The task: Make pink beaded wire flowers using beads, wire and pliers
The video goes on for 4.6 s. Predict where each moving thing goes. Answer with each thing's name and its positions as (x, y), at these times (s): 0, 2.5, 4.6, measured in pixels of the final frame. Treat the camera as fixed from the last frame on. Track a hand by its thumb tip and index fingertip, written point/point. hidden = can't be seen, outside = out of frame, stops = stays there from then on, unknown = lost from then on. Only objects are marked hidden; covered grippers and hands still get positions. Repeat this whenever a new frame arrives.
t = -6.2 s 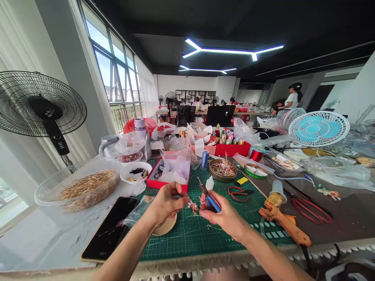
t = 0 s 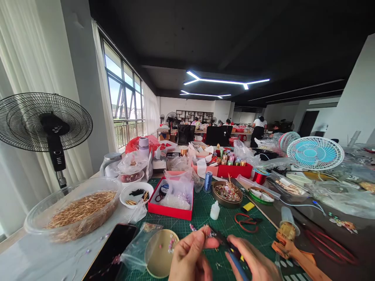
blue-handled pliers: hidden (229, 274) (232, 264)
thin gold wire strand with small beads: (208, 232) (203, 245) (207, 240)
left hand: (202, 231)/(211, 232) (199, 242)/(209, 255) (205, 238)/(206, 252)

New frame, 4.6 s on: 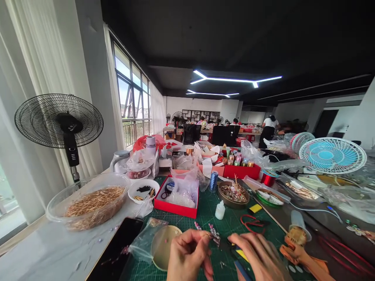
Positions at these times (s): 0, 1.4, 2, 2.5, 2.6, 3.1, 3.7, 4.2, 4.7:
blue-handled pliers: (237, 262) (251, 269) (261, 274) (262, 273) (263, 274) (263, 273) outside outside outside
thin gold wire strand with small beads: (212, 237) (221, 250) (226, 246) (230, 247) (230, 248) (232, 251) (212, 280) (227, 267) (233, 271)
left hand: (210, 235)/(211, 249) (221, 248)/(218, 264) (226, 242)/(223, 252) (231, 245)/(229, 259) (230, 246)/(230, 261) (236, 251)/(231, 255) outside (230, 266)/(226, 256) (220, 264)/(227, 274)
right hand: (246, 256)/(230, 239) (257, 259)/(236, 243) (258, 267)/(246, 248) (260, 267)/(247, 249) (260, 268)/(246, 249) (261, 276)/(247, 255) outside/(239, 280) outside/(243, 274) outside

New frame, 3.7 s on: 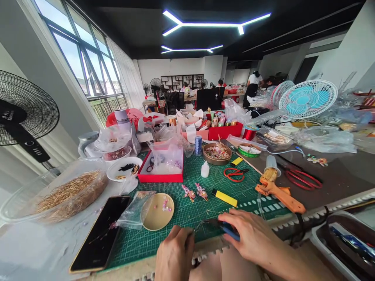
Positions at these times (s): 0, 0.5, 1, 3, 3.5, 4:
blue-handled pliers: (225, 227) (232, 228) (243, 232) (233, 245) (233, 246) (254, 228)
thin gold wire strand with small beads: (197, 228) (209, 216) (214, 217) hidden hidden hidden
left hand: (188, 233)/(193, 236) (210, 216)/(207, 208) (203, 215)/(209, 220) unknown
right hand: (230, 233)/(219, 222) (233, 230)/(222, 217) (250, 235)/(238, 220) (242, 249)/(229, 233) (248, 252)/(230, 238) (254, 228)/(239, 212)

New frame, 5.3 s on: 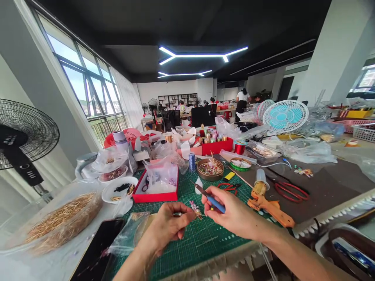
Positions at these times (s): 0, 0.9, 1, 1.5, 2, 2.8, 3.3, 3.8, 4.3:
blue-handled pliers: (211, 199) (199, 193) (199, 194) (208, 194) (208, 192) (212, 196) (213, 196) (220, 225) (220, 243)
thin gold wire strand with small beads: (198, 213) (191, 215) (191, 214) (199, 207) (200, 208) (205, 223) (204, 228) (206, 244) (208, 254)
left hand: (199, 212)/(193, 219) (195, 207)/(191, 217) (193, 207)/(192, 216) (196, 207)/(200, 208) (197, 209)/(202, 208) (195, 208)/(214, 221) (203, 220)/(214, 226) (198, 249)/(200, 248) (204, 257)/(205, 248)
right hand: (208, 209)/(205, 204) (197, 207)/(193, 199) (197, 209)/(193, 200) (202, 212)/(200, 200) (198, 209)/(200, 198) (205, 209)/(200, 198) (206, 211)/(201, 196) (213, 236)/(207, 221) (213, 249)/(207, 228)

